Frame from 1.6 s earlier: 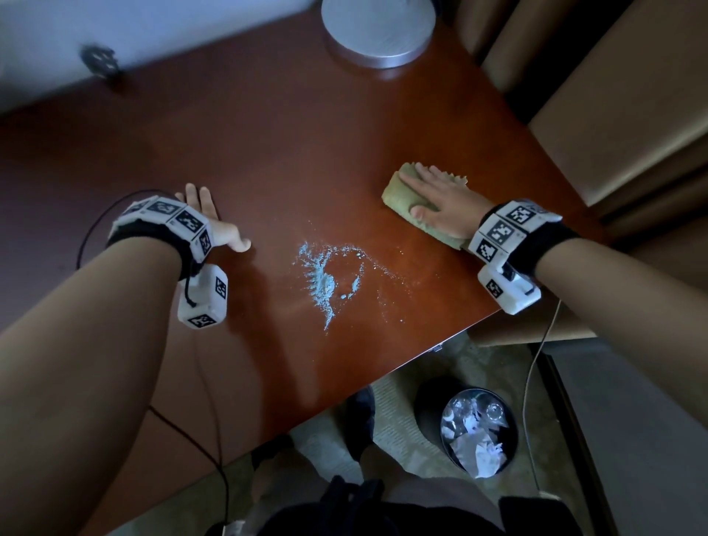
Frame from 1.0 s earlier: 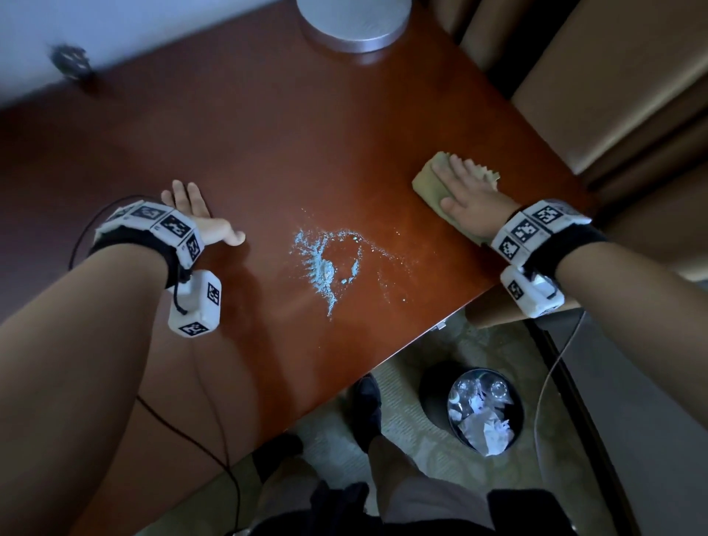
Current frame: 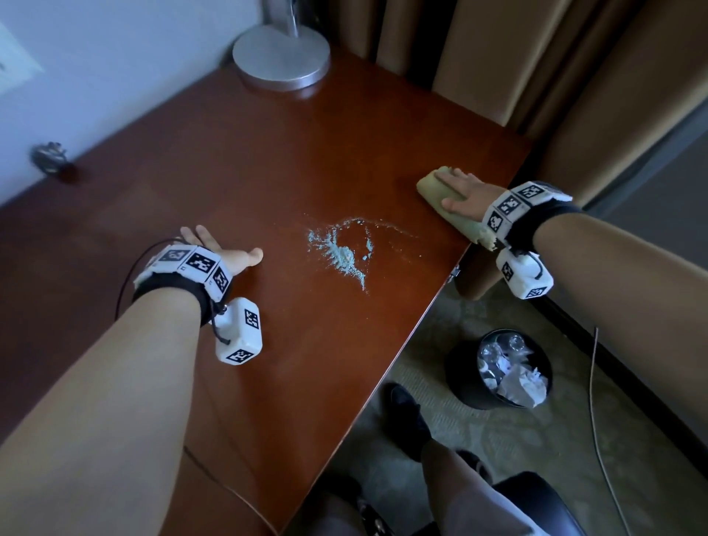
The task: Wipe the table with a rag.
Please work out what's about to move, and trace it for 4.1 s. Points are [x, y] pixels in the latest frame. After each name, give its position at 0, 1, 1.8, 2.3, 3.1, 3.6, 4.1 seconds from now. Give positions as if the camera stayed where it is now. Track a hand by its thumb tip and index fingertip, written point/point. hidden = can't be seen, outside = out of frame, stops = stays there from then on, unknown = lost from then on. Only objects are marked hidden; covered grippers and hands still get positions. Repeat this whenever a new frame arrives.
green cleaning rag: [454, 206] [437, 186] [351, 167] [331, 227] [298, 247] [249, 252] [283, 273]
left hand: [259, 240]/[199, 238] [255, 236]/[200, 246] [256, 242]/[198, 241] [256, 249]/[197, 230] [232, 346]/[202, 276] stops
right hand: [441, 204]/[436, 173] [424, 177]/[424, 152] [346, 169]/[329, 147] [334, 224]/[298, 214] [302, 249]/[262, 250] [255, 253]/[212, 258] [288, 264]/[247, 285]

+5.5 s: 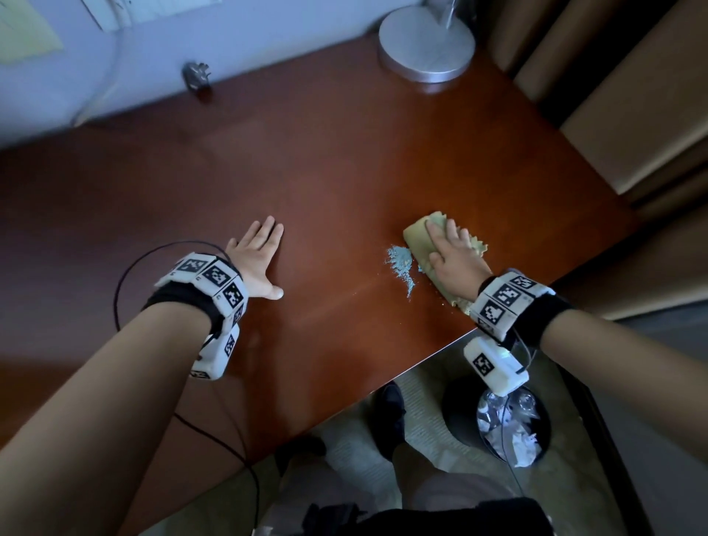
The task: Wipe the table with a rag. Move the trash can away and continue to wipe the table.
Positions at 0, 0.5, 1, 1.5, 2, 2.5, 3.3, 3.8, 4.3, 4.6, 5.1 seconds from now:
green cleaning rag: [440, 256] [472, 279] [456, 279] [457, 267] stops
black trash can with paper and bottles: [506, 422] [506, 422] [506, 422] [506, 422] [506, 422] [506, 422] [506, 422] [506, 419] [497, 415] [504, 418] [573, 428]
left hand: [280, 294]/[278, 226] [280, 294]/[278, 226] [279, 294]/[279, 226] [311, 264]/[293, 227] [459, 313]/[461, 296] [584, 413]/[578, 397] [546, 420]/[541, 417] [489, 391]/[480, 396] [487, 392]/[457, 392] [494, 394]/[467, 389] [573, 398]/[561, 406]
right hand: [434, 251]/[429, 220] [467, 268]/[482, 239] [453, 271]/[463, 240] [460, 250]/[464, 221] [575, 341]/[557, 321] [613, 456]/[605, 444] [581, 469]/[577, 468] [551, 442]/[549, 449] [545, 437]/[544, 430] [555, 447]/[550, 441] [640, 478]/[634, 481]

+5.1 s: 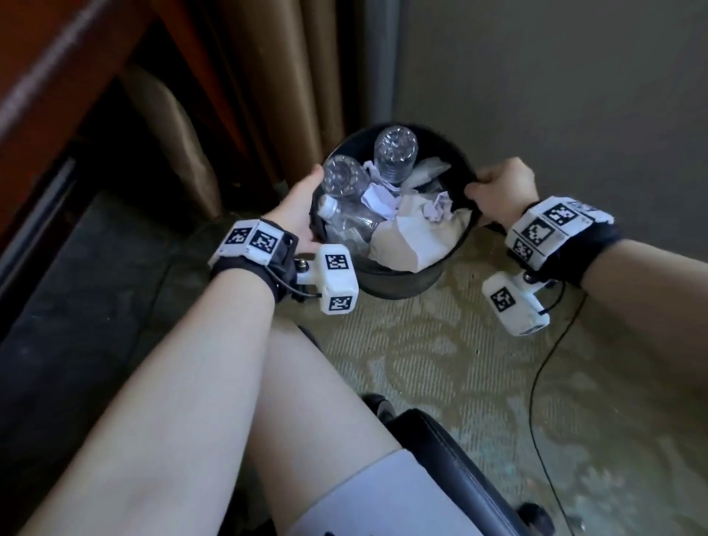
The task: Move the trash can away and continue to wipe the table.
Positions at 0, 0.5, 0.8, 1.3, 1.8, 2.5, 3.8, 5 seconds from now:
black trash can with paper and bottles: [394, 210] [353, 62] [210, 122] [78, 297] [125, 431] [88, 376] [9, 361] outside
left hand: [327, 165]/[343, 194] outside outside outside outside outside outside outside
right hand: [474, 186]/[475, 199] [589, 0]/outside outside/[448, 6] [125, 104]/[207, 160] [38, 223]/[94, 272] [87, 233]/[162, 242] outside outside

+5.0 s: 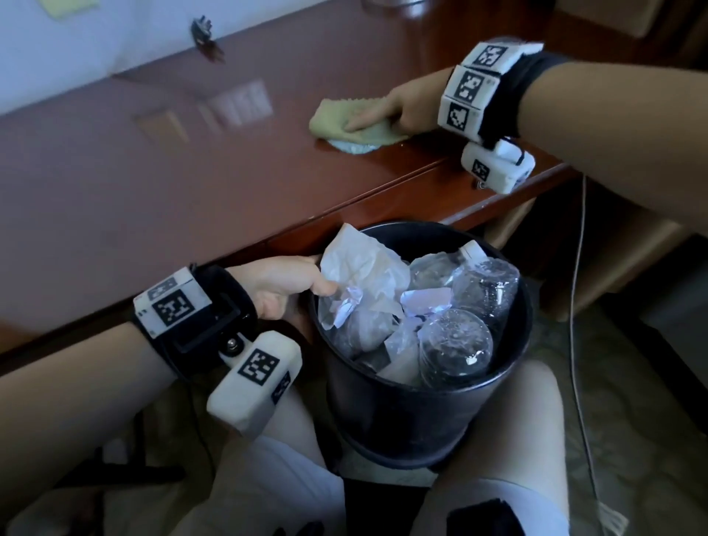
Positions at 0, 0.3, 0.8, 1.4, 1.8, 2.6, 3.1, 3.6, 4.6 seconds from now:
green cleaning rag: [354, 122] [380, 231] [384, 105] [343, 127] [289, 162] [482, 85] [371, 160] [463, 91] [401, 144]
black trash can with paper and bottles: [417, 337] [410, 347] [405, 345] [371, 358] [372, 357] [377, 364] [398, 350] [398, 349] [403, 345]
left hand: [332, 301]/[354, 286] [318, 303]/[344, 291] [315, 299]/[341, 283] [281, 314]/[302, 306] [281, 312]/[302, 301] [297, 310]/[321, 298] [319, 298]/[343, 286] [320, 295]/[347, 279] [322, 294]/[350, 278]
right hand: [403, 132]/[341, 145] [441, 219]/[381, 222] [452, 83]/[394, 50] [346, 146]/[348, 113] [326, 172]/[279, 168] [520, 82]/[497, 45] [403, 177]/[370, 163] [501, 53]/[464, 29] [428, 118]/[390, 87]

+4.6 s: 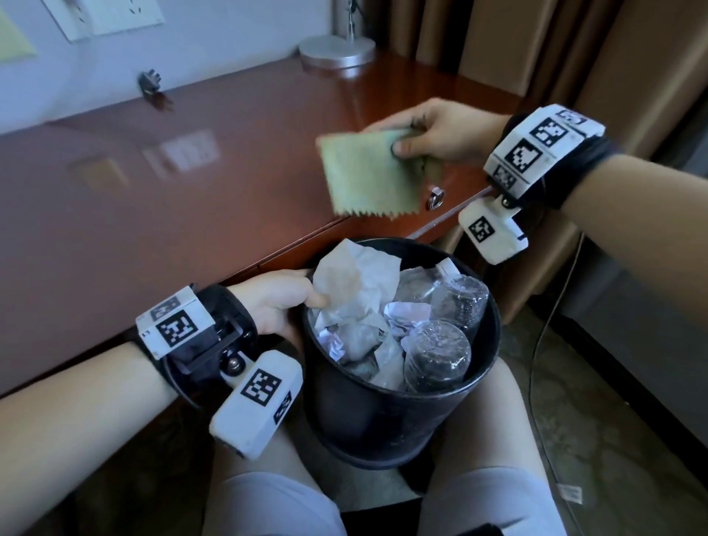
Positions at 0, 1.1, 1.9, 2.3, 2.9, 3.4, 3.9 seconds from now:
green cleaning rag: [372, 172] [412, 163] stops
black trash can with paper and bottles: [397, 345] [445, 311] [590, 281] [614, 338] [578, 381] [552, 393] [553, 389]
left hand: [315, 310]/[340, 292] [379, 274]/[397, 255] [550, 211]/[555, 239] [582, 269]/[548, 291] [553, 330]/[539, 349] [534, 365]/[527, 359] [534, 357]/[525, 340]
right hand: [395, 150]/[362, 127] [523, 245]/[503, 278] [673, 238]/[628, 259] [686, 318]/[649, 332] [642, 384]/[615, 388] [591, 407]/[599, 402] [595, 415]/[608, 411]

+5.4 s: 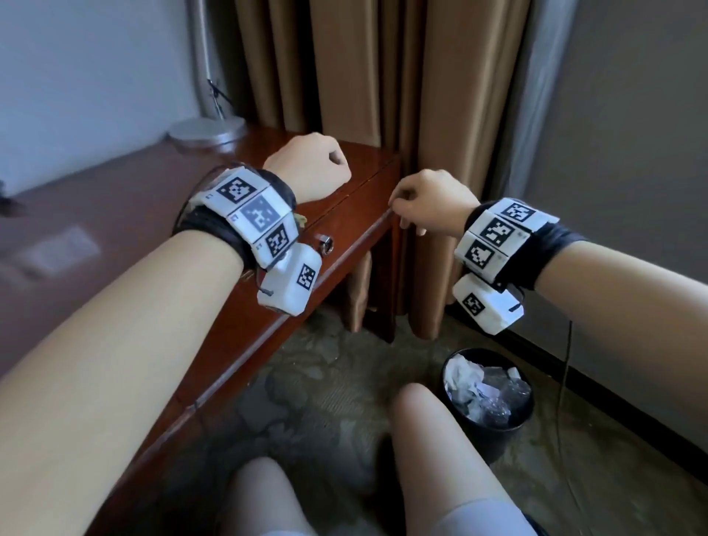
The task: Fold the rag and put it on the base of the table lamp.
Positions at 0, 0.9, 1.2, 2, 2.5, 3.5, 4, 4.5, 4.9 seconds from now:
green cleaning rag: [300, 221] [249, 219] [255, 223] [250, 131] [261, 210] [277, 204] [318, 175] [236, 256] [194, 137]
left hand: [342, 168]/[348, 172] [239, 198]/[226, 203] [240, 214]/[238, 210] [217, 125]/[215, 109] [228, 203]/[233, 191] [223, 254]/[203, 222] [224, 256]/[207, 224] [169, 258]/[190, 235] [142, 151]/[159, 168]
right hand: [402, 199]/[391, 211] [266, 218]/[292, 228] [281, 240]/[293, 238] [286, 142]/[288, 130] [285, 198]/[299, 200] [283, 213]/[277, 194] [323, 190]/[322, 176] [250, 265]/[228, 262] [210, 129]/[199, 134]

